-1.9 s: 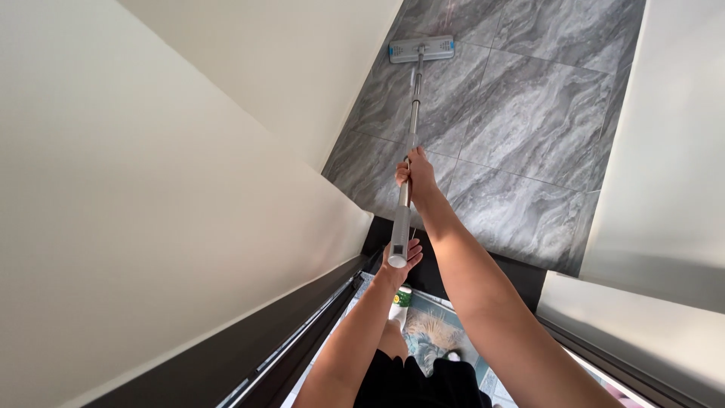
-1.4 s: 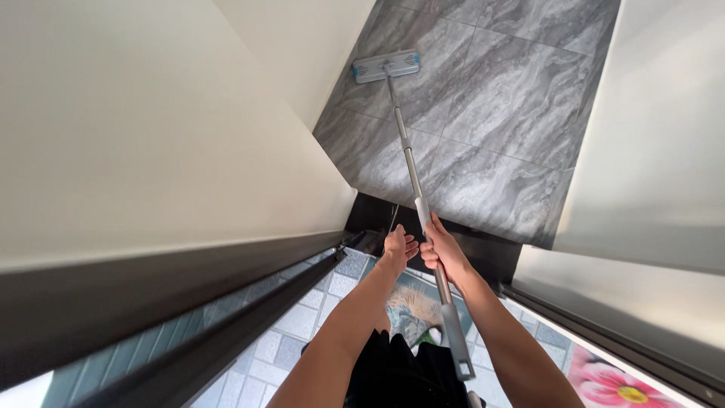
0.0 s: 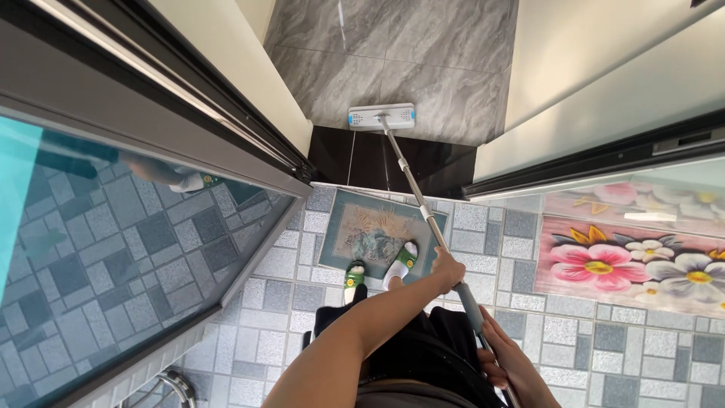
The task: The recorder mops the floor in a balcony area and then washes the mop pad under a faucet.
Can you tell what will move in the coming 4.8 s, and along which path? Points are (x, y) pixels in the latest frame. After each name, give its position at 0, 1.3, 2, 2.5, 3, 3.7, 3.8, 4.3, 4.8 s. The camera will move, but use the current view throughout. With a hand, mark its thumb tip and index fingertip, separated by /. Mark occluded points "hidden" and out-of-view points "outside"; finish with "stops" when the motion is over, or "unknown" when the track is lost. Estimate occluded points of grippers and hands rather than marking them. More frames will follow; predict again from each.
flat mop with long metal handle: (424, 209) (482, 241) (449, 247) (460, 266) (464, 259) (456, 279) (459, 279) (450, 234) (437, 253)
left hand: (460, 268)/(433, 246) (524, 318)/(508, 309) (475, 300)/(473, 302) (477, 319)/(460, 295) (491, 312)/(471, 298) (507, 324)/(500, 333) (495, 331)/(464, 310) (472, 276)/(462, 268) (479, 310)/(478, 314)

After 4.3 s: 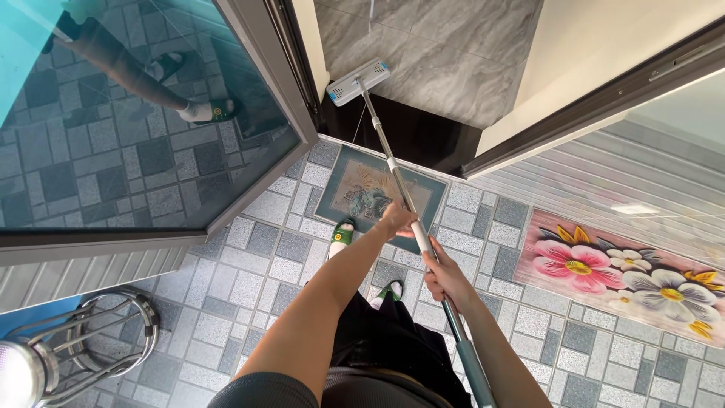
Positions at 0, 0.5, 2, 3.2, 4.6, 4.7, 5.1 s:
flat mop with long metal handle: (394, 170) (381, 189) (436, 199) (327, 214) (285, 260) (280, 253) (279, 257)
left hand: (417, 216)/(409, 210) (421, 248)/(420, 252) (460, 260)/(447, 255) (372, 241)/(367, 245) (332, 285)/(320, 283) (323, 276)/(306, 272) (323, 281)/(306, 274)
right hand: (426, 254)/(430, 237) (429, 295)/(433, 270) (456, 312)/(467, 288) (386, 296)/(380, 277) (335, 351)/(335, 330) (321, 338)/(321, 318) (324, 339)/(324, 320)

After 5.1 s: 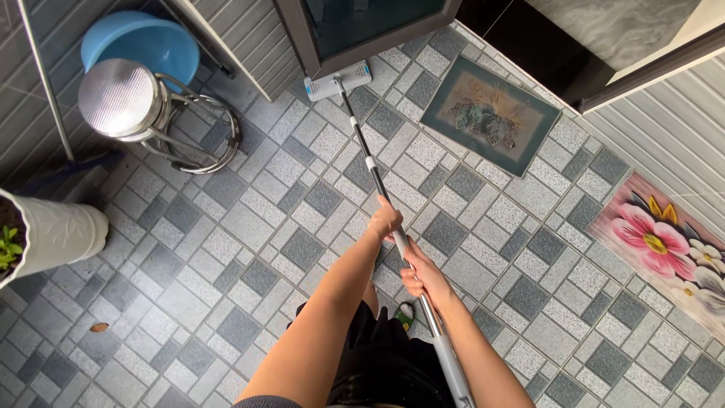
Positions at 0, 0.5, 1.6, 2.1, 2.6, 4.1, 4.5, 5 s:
flat mop with long metal handle: (373, 168) (404, 268) (344, 187) (464, 263) (518, 330) (509, 275) (512, 247) (631, 287)
left hand: (397, 210)/(378, 200) (467, 342)/(465, 356) (390, 234)/(380, 234) (508, 355)/(482, 337) outside (434, 294)/(425, 290) (434, 249)/(433, 244) (498, 244)/(488, 241)
right hand: (405, 250)/(404, 236) (490, 392)/(483, 371) (404, 259)/(398, 248) outside/(505, 395) outside (417, 309)/(398, 295) (428, 239)/(435, 238) (553, 285)/(554, 280)

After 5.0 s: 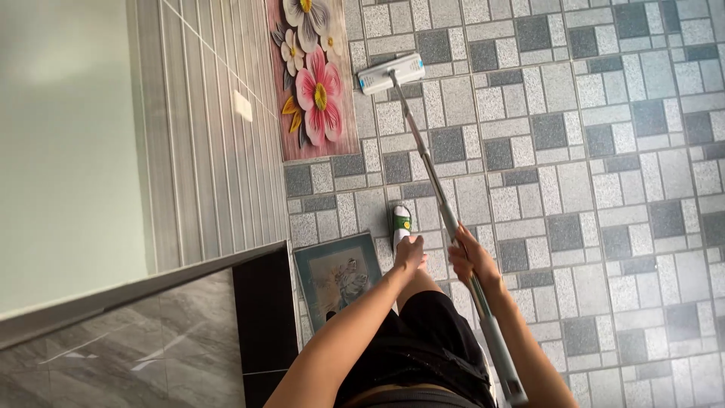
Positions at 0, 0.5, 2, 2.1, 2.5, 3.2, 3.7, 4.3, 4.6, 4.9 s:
flat mop with long metal handle: (427, 161) (415, 64) (440, 163) (440, 149) (431, 51) outside outside outside outside outside
left hand: (421, 235)/(419, 236) (410, 201)/(413, 204) (460, 221)/(456, 228) (457, 204)/(451, 208) (442, 109)/(436, 112) (433, 10)/(422, 17) outside outside outside (382, 58)/(373, 52)
right hand: (459, 227)/(453, 225) (432, 91)/(429, 94) (476, 265)/(475, 255) (474, 243)/(471, 233) (454, 117)/(451, 115) outside outside outside outside (397, 28)/(398, 44)

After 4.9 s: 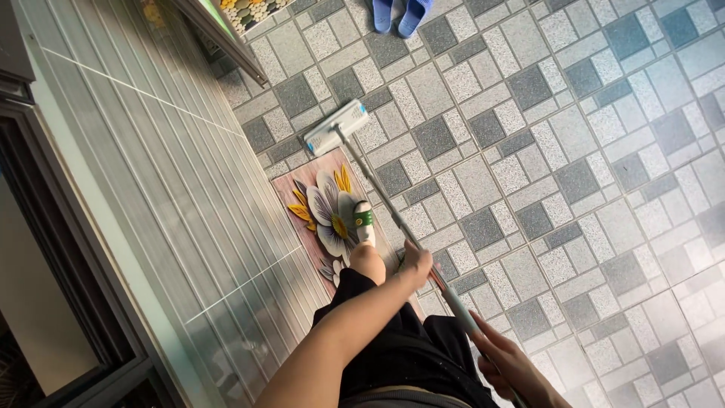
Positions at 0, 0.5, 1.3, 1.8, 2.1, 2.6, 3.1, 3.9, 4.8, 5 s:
flat mop with long metal handle: (398, 220) (359, 158) (368, 147) (367, 168) (377, 113) (409, 145) (442, 71) (499, 79) (573, 80) (583, 24)
blue slipper: (383, 11) (383, 11) (383, 11) (383, 11) (364, 2) outside outside outside stops
blue slipper: (415, 15) (415, 15) (415, 15) (415, 15) (415, 15) (415, 15) (415, 15) (415, 15) (415, 15) outside
left hand: (425, 253)/(410, 239) (387, 202)/(373, 194) (405, 209)/(386, 194) (398, 244)/(390, 233) (396, 180)/(385, 176) (423, 214)/(408, 205) (456, 129)/(446, 132) (540, 146)/(522, 155) (611, 165)/(605, 171) (607, 95)/(585, 98)
right hand: (475, 331)/(469, 315) (415, 253)/(413, 240) (412, 236)/(407, 223) (395, 268)/(395, 258) (399, 199)/(393, 188) (423, 237)/(422, 223) (464, 136)/(456, 130) (545, 186)/(535, 178) (646, 168)/(631, 164) (645, 83)/(630, 83)

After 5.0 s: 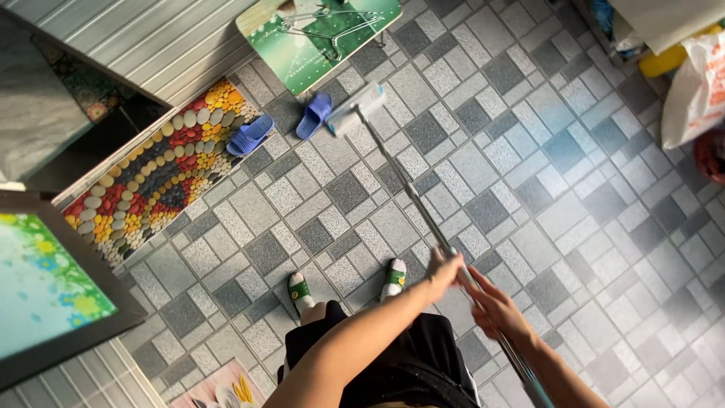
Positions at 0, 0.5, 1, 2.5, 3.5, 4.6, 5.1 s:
flat mop with long metal handle: (412, 193) (384, 129) (406, 175) (394, 254) (325, 246) (448, 392) (368, 362)
blue slipper: (314, 116) (312, 97) (312, 97) (312, 97) (312, 97) hidden hidden
left hand: (462, 255)/(448, 249) (384, 247)/(381, 248) (403, 252)/(407, 253) (440, 281)/(430, 280) (357, 296)/(362, 293) (498, 407)/outside (405, 351)/(410, 346)
right hand: (474, 289)/(468, 269) (413, 188)/(415, 174) (448, 250)/(446, 232) (477, 352)/(464, 329) (361, 277)/(366, 285) outside outside

